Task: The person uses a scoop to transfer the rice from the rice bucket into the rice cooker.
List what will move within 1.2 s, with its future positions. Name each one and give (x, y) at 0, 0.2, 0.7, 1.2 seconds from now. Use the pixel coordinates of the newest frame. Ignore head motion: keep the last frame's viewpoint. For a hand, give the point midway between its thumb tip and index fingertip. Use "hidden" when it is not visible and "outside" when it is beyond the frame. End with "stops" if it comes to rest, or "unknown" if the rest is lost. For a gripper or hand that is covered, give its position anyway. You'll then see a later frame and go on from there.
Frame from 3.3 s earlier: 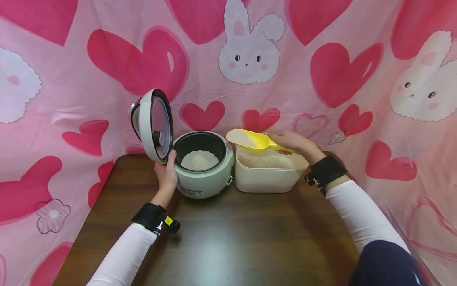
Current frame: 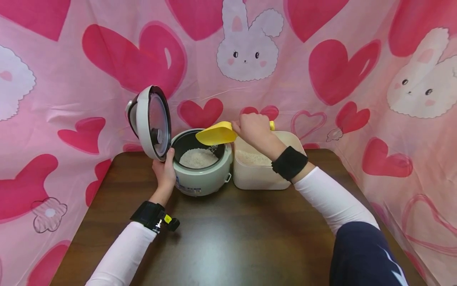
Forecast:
yellow plastic scoop: (224, 133) (223, 132) (227, 134) (253, 137)
right hand: (239, 126) (240, 126) (246, 129) (268, 136)

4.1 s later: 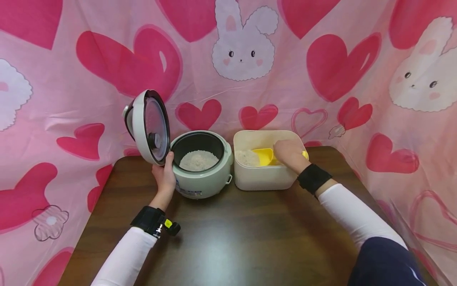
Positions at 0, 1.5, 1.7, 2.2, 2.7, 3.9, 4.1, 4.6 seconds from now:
yellow plastic scoop: hidden (265, 151) (266, 150) (265, 146) (254, 142) (228, 139) (228, 139) (222, 140)

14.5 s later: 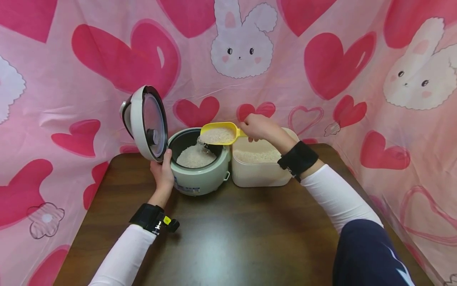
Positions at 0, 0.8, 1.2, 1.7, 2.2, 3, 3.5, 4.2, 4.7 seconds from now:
yellow plastic scoop: (228, 133) (225, 131) (220, 132) (216, 135) (217, 135) (241, 132) (266, 132) (286, 145) hidden
right hand: (242, 131) (239, 130) (230, 130) (228, 134) (230, 134) (258, 134) (283, 133) (298, 142) unknown

